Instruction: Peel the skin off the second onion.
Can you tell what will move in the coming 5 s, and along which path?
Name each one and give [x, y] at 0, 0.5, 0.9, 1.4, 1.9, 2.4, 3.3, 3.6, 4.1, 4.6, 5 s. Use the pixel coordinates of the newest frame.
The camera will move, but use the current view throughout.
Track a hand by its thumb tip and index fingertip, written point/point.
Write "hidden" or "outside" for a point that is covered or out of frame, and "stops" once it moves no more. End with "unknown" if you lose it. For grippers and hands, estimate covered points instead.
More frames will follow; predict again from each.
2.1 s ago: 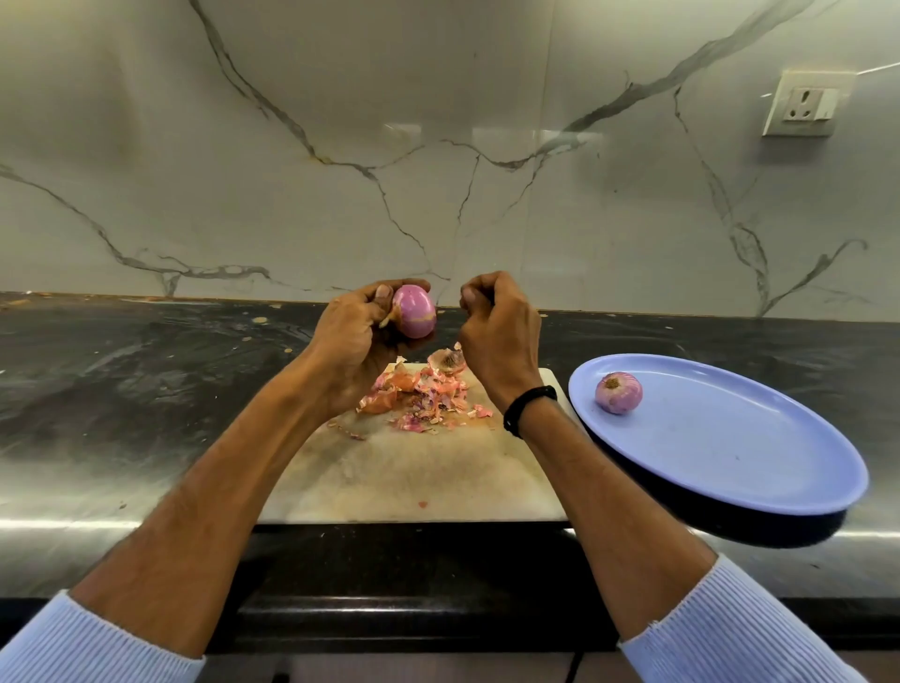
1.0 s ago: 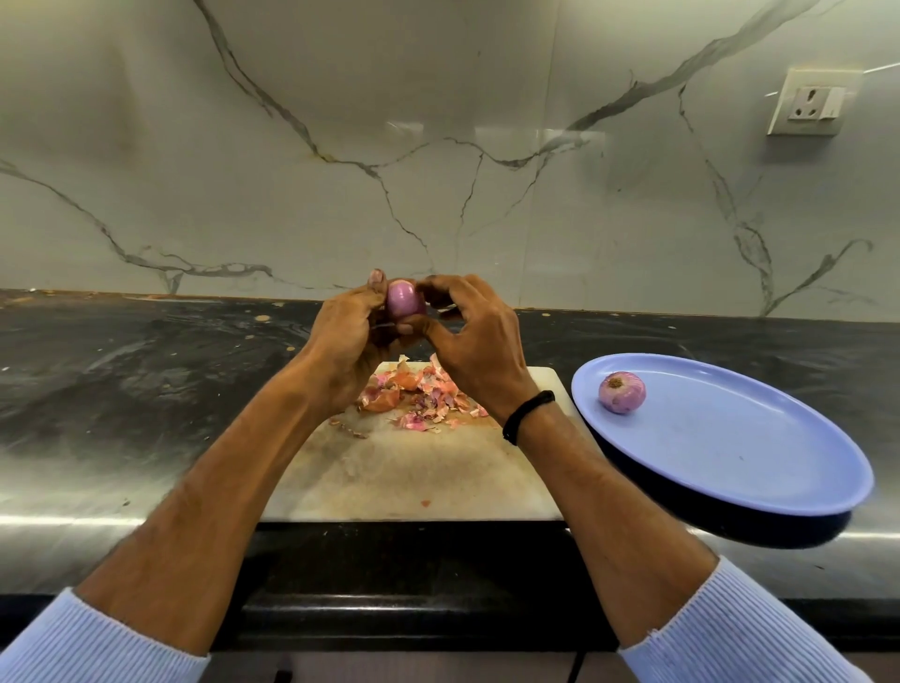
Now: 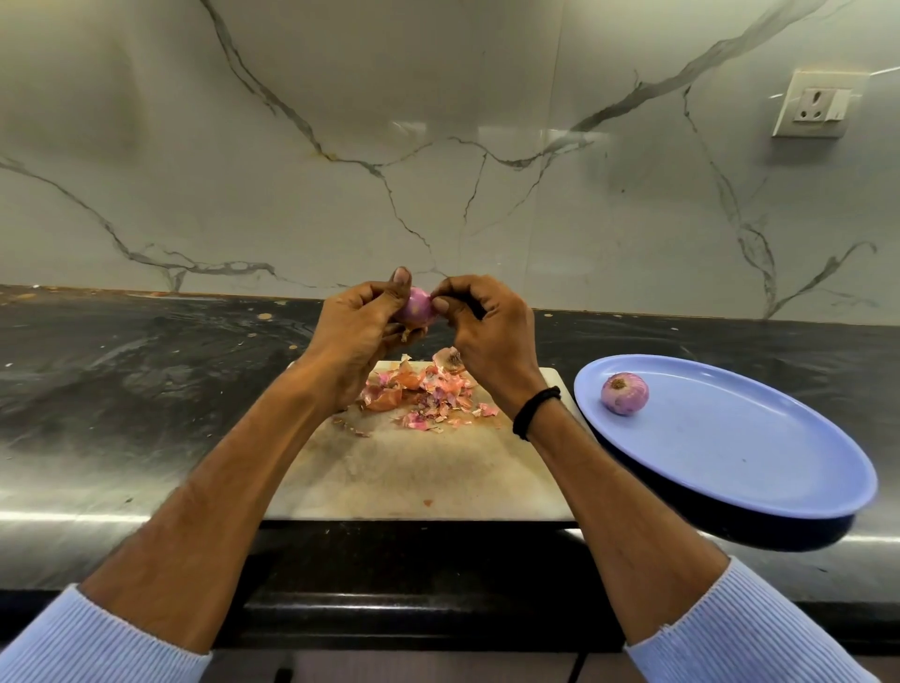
glossy purple onion: [413, 308] [388, 297] [403, 305] [393, 302] [402, 303] [406, 308] [392, 293] [403, 296] [413, 291] stops
left hand: [406, 274]/[416, 292] [358, 275]/[385, 290] [376, 276]/[399, 290] [364, 275]/[387, 294] [389, 271]/[403, 297] [394, 263]/[414, 302] [363, 264]/[392, 283] [380, 267]/[410, 286] [400, 278]/[421, 281] [411, 282]/[419, 274] [414, 286]/[420, 276]
right hand: [442, 301]/[438, 292] [447, 318]/[437, 319] [433, 295]/[436, 285] [428, 328]/[426, 328] [425, 311]/[429, 290] [428, 302]/[432, 296] [457, 315]/[448, 287] [420, 299]/[432, 276] [433, 298]/[439, 280] [434, 298]/[442, 285] [436, 305]/[439, 292]

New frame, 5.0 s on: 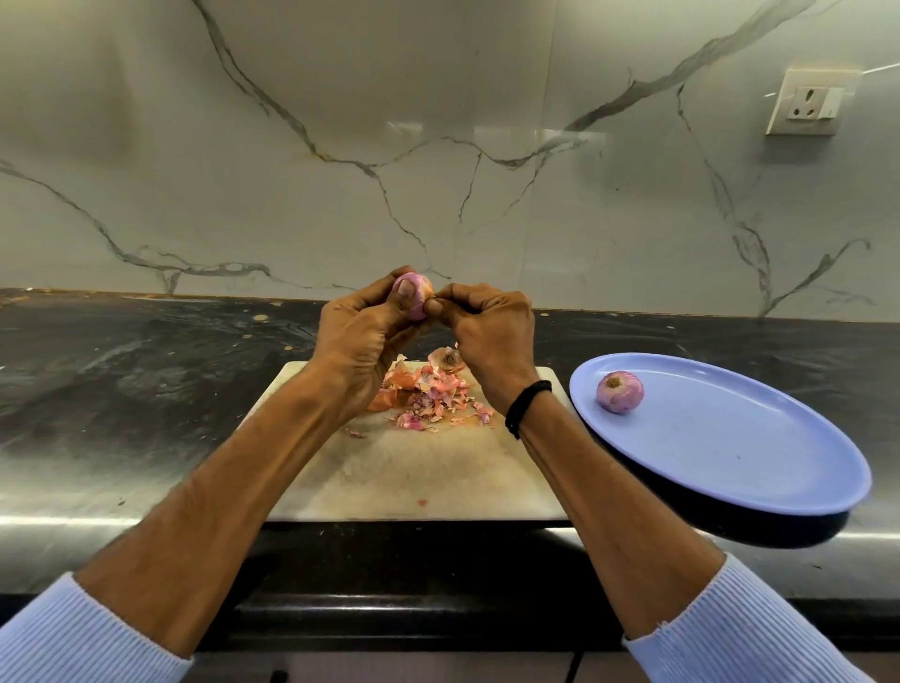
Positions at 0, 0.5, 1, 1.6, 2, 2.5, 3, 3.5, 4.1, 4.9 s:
left hand: [410, 286]/[415, 276] [432, 301]/[420, 270] [405, 292]/[416, 275] [415, 286]/[418, 265] [420, 300]/[420, 270] [438, 324]/[425, 276] [427, 307]/[423, 270] [414, 302]/[415, 272] [418, 291]/[424, 282] [404, 274]/[426, 305]
right hand: [432, 305]/[435, 292] [447, 309]/[438, 299] [465, 309]/[462, 280] [437, 294]/[441, 285] [437, 289]/[441, 279] [445, 305]/[438, 311] [458, 312]/[443, 309] [449, 302]/[450, 279] [445, 294]/[443, 293] [429, 313]/[435, 303]

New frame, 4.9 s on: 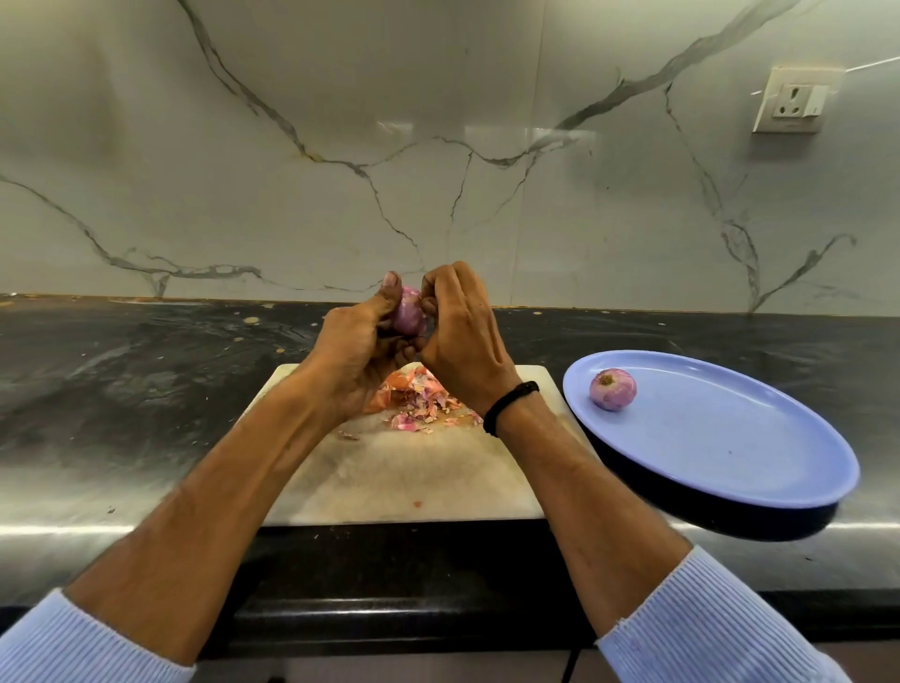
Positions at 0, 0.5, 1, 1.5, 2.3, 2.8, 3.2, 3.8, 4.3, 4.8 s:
glossy purple onion: [408, 311] [409, 308] [401, 314] [378, 305] [388, 315] [397, 321] [393, 317] [394, 308] [429, 305] [441, 307]
left hand: [395, 274]/[417, 305] [392, 275]/[416, 302] [384, 266]/[416, 315] [356, 271]/[407, 316] [377, 265]/[404, 328] [384, 280]/[413, 328] [377, 271]/[407, 328] [383, 269]/[403, 311] [347, 254]/[409, 306] [423, 310]/[419, 293]
right hand: [421, 313]/[427, 303] [434, 302]/[430, 288] [425, 292]/[418, 286] [453, 282]/[439, 274] [413, 303]/[405, 293] [429, 307]/[415, 304] [418, 313]/[406, 291] [443, 310]/[433, 284] [414, 334]/[436, 278] [425, 339]/[452, 289]

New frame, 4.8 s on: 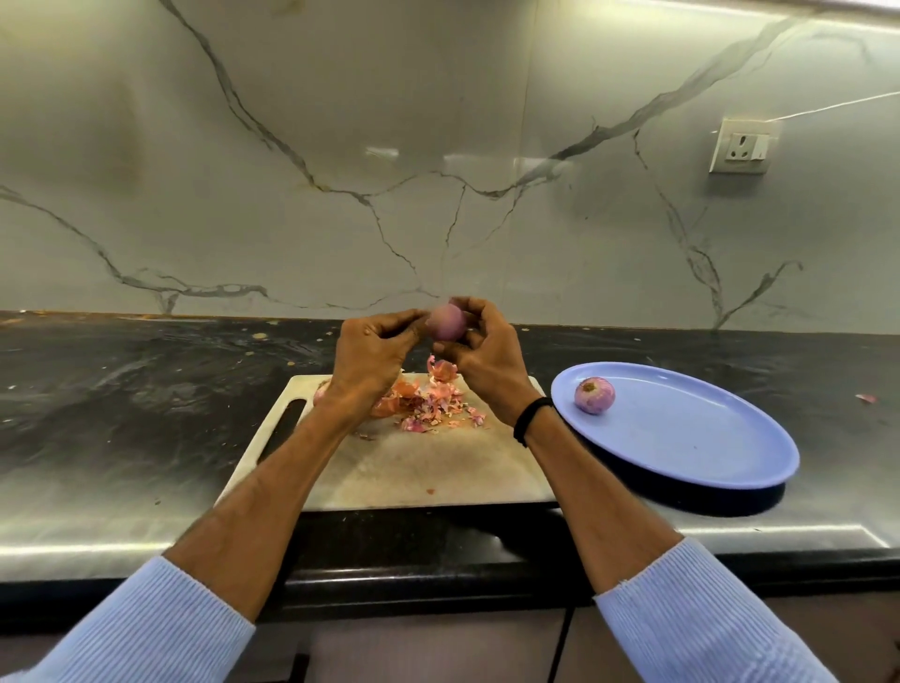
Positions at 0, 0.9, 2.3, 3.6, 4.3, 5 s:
glossy purple onion: [446, 323] [441, 335] [439, 343] [437, 346] [438, 344] [433, 350]
left hand: [431, 325]/[426, 311] [430, 340]/[420, 335] [422, 345]/[414, 332] [435, 351]/[425, 328] [433, 354]/[428, 324] [416, 344]/[416, 335]
right hand: [432, 351]/[454, 307] [432, 364]/[445, 319] [428, 371]/[432, 321] [428, 374]/[431, 321] stops

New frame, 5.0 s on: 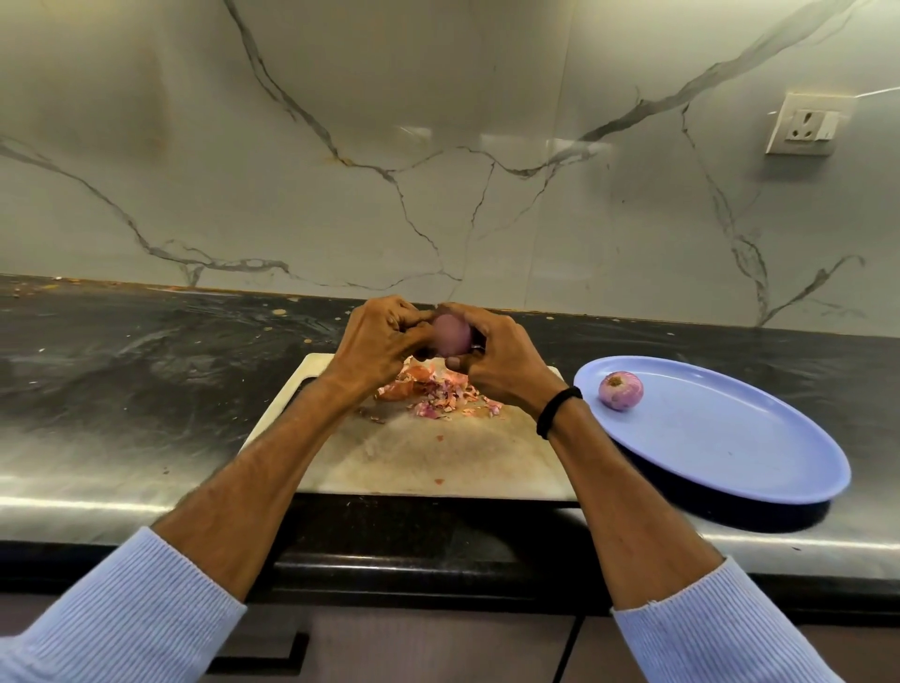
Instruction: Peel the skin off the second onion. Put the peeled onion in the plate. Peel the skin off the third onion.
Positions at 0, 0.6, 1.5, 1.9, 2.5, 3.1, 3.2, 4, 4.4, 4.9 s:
glossy purple onion: [450, 334] [467, 324] [465, 318] [486, 325] [686, 398] [676, 409] stops
reddish onion with papery skin: hidden hidden hidden hidden hidden [352, 345] [366, 339] [437, 315] [430, 313] [426, 320]
left hand: [433, 326]/[433, 318] [447, 327]/[444, 306] [406, 314]/[412, 335] [436, 318]/[429, 312] [399, 316]/[397, 345] [378, 342]/[360, 320] [379, 316]/[371, 313] [424, 297]/[443, 308] [423, 299]/[440, 300] [402, 297]/[430, 315]
right hand: [447, 364]/[449, 307] [453, 352]/[466, 299] [455, 346]/[462, 297] [470, 339]/[488, 306] [680, 398]/[688, 402] [603, 328]/[619, 335] [542, 321]/[558, 338] [427, 332]/[447, 281] [423, 329]/[435, 291] [441, 309]/[440, 297]

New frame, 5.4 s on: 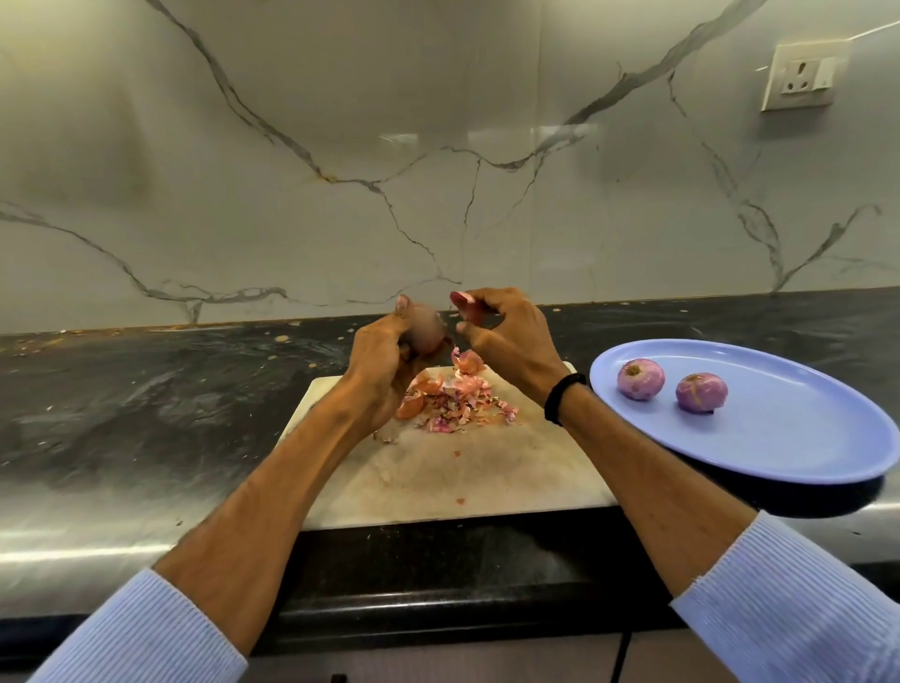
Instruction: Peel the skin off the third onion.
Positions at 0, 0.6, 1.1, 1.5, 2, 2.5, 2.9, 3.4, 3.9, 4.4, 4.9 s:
reddish onion with papery skin: [425, 330] [419, 319] [430, 313] [431, 308] [433, 309] [423, 304] [427, 308] [431, 319] [434, 322] [434, 321] [421, 316]
left hand: [406, 303]/[433, 321] [396, 293]/[418, 307] [421, 305]/[433, 302] [424, 310]/[429, 293] [434, 316]/[430, 290] [427, 309]/[418, 285] [426, 307]/[428, 292] [404, 310]/[419, 298] [412, 304]/[440, 308] [409, 312]/[435, 304] [388, 289]/[425, 313]
right hand: [460, 325]/[463, 297] [445, 319]/[445, 305] [448, 322]/[453, 297] [458, 314]/[458, 303] [457, 318]/[456, 310] [447, 313]/[449, 299] [455, 310]/[449, 307] [472, 306]/[467, 298] [453, 301]/[452, 300] [481, 315]/[474, 296] [434, 331]/[440, 300]

